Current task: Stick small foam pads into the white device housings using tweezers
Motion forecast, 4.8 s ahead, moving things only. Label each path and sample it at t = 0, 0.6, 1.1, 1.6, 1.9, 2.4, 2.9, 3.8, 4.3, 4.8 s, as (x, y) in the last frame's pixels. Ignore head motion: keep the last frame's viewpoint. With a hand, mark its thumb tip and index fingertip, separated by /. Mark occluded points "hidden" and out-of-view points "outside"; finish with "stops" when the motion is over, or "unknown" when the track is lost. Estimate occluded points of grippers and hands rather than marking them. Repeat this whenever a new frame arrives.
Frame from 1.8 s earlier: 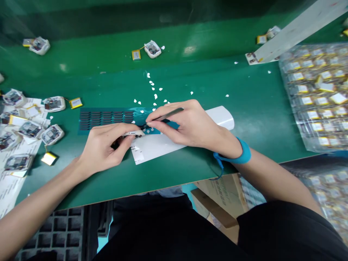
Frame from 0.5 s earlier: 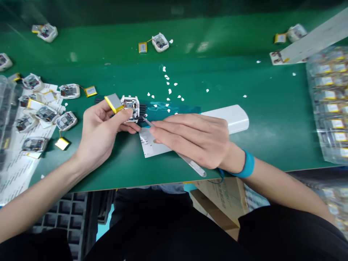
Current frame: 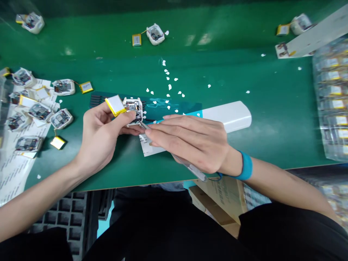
metal tweezers: (174, 152) (173, 155) (177, 156) (181, 150) (180, 143) (172, 158) (170, 147) (175, 139) (172, 149) (169, 128)
white device housing with yellow battery: hidden hidden hidden hidden (105, 76) (41, 29) stops
white device housing with yellow battery: (34, 23) (34, 23) (34, 23) (34, 23) (34, 23) (7, 25) (12, 30) hidden hidden hidden
left hand: (143, 112)/(138, 110) (144, 113)/(139, 112) (144, 115)/(140, 115) (144, 110)/(138, 103) (119, 80)/(109, 66) (29, 15)/(10, 4) unknown
right hand: (164, 144)/(150, 137) (161, 149)/(149, 143) (166, 149)/(152, 141) (163, 140)/(149, 138) (166, 133)/(153, 131) (160, 146)/(153, 139) (159, 143)/(152, 134) (155, 140)/(155, 120) (162, 130)/(150, 128) (164, 123)/(156, 125)

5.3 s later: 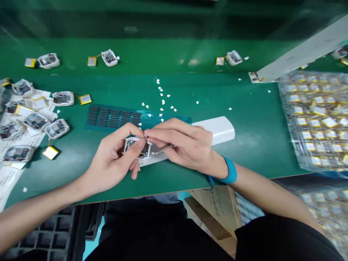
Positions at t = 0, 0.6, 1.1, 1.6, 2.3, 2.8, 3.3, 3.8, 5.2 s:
metal tweezers: (164, 147) (153, 152) (151, 158) (161, 158) (205, 116) (163, 128) (175, 116) (181, 119) (177, 118)
white device housing with yellow battery: (138, 148) (140, 147) (140, 148) (140, 151) (136, 143) (135, 149) (135, 154) (148, 142) (121, 117)
left hand: (156, 139)/(147, 144) (146, 139)/(142, 136) (148, 142)/(143, 139) (148, 145)/(136, 145) (139, 143)/(139, 140) unknown
right hand: (157, 138)/(150, 135) (163, 134)/(149, 133) (166, 140)/(149, 137) (160, 142)/(144, 142) (189, 106)/(164, 131) (149, 128)/(151, 148) (164, 106)/(158, 132) (169, 109)/(163, 136) (160, 115)/(161, 136)

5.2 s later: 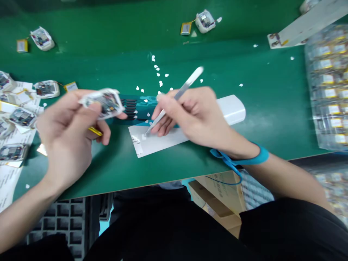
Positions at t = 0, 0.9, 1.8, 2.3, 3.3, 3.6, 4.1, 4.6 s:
metal tweezers: (174, 101) (175, 96) (166, 123) (188, 114) (162, 160) (163, 162) (172, 150) (186, 139)
white device housing with yellow battery: (104, 104) (131, 142) (140, 130) hidden (107, 112) (108, 114) (104, 109) (105, 113)
left hand: (113, 108)/(118, 106) (137, 141)/(140, 139) (139, 131)/(145, 129) (84, 75)/(86, 89) (125, 112)/(111, 120) (125, 113)/(108, 125) (131, 110)/(120, 114) (136, 112)/(117, 123)
right hand: (153, 98)/(157, 123) (157, 97)/(160, 120) (155, 122)/(150, 123) (165, 111)/(151, 112) (148, 151)/(140, 150) (147, 152)/(139, 148) (150, 144)/(139, 141) (156, 133)/(141, 140)

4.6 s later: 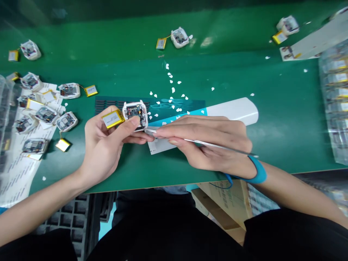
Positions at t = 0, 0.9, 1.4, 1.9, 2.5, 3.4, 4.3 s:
metal tweezers: (200, 143) (200, 135) (197, 118) (182, 124) (178, 132) (184, 127) (171, 158)
white device housing with yellow battery: (135, 115) (76, 48) stops
white device housing with yellow battery: (30, 50) (20, 53) (34, 45) (150, 121) (146, 131) (146, 135) (149, 143)
left hand: (152, 115)/(133, 124) outside/(16, 1) (42, 21)/(21, 18) (170, 116)/(164, 108) (160, 127)/(159, 122) (159, 129)/(159, 125) (156, 139)/(151, 143)
right hand: (170, 136)/(157, 141) (178, 129)/(167, 127) (188, 115)/(164, 110) (165, 123)/(163, 113) (171, 122)/(161, 123) (181, 116)/(164, 111) (168, 147)/(159, 130)

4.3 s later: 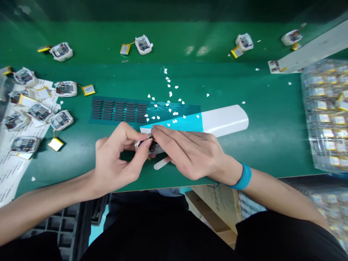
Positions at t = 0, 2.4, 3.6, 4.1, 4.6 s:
metal tweezers: (166, 160) (196, 101) (195, 109) (225, 95) (176, 104)
white device housing with yellow battery: (146, 145) (139, 145) (153, 142) (135, 114) (138, 119)
left hand: (153, 141)/(147, 144) (148, 141)/(156, 142) (159, 152)/(170, 133) (140, 115)/(145, 107) (141, 118)/(145, 118)
right hand: (164, 149)/(155, 132) (188, 88)/(181, 112) (187, 97)/(180, 128) (206, 87)/(185, 111) (169, 104)/(159, 114)

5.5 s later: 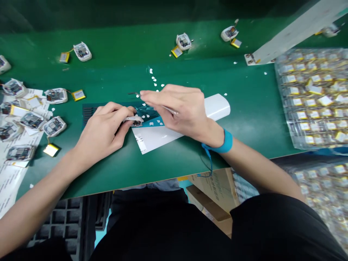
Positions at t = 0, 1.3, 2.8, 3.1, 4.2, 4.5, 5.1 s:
metal tweezers: (159, 104) (153, 142) (167, 130) (160, 127) (168, 151) (175, 141) (170, 151)
white device housing with yellow battery: (132, 121) (100, 111) (79, 58) (71, 58) stops
white device housing with yellow battery: (83, 51) (83, 51) hidden (50, 55) (128, 131) (122, 131) (131, 142)
left hand: (135, 122)/(140, 122) (120, 114)/(107, 119) (107, 67)/(95, 55) (75, 63)/(60, 50) (146, 127)/(147, 113) (142, 124)/(143, 118) (148, 135)/(150, 133)
right hand: (153, 106)/(139, 107) (150, 139)/(139, 135) (159, 123)/(146, 126) (159, 120)/(145, 122) (148, 131)/(146, 129) (152, 125)/(148, 123) (156, 127)/(148, 123)

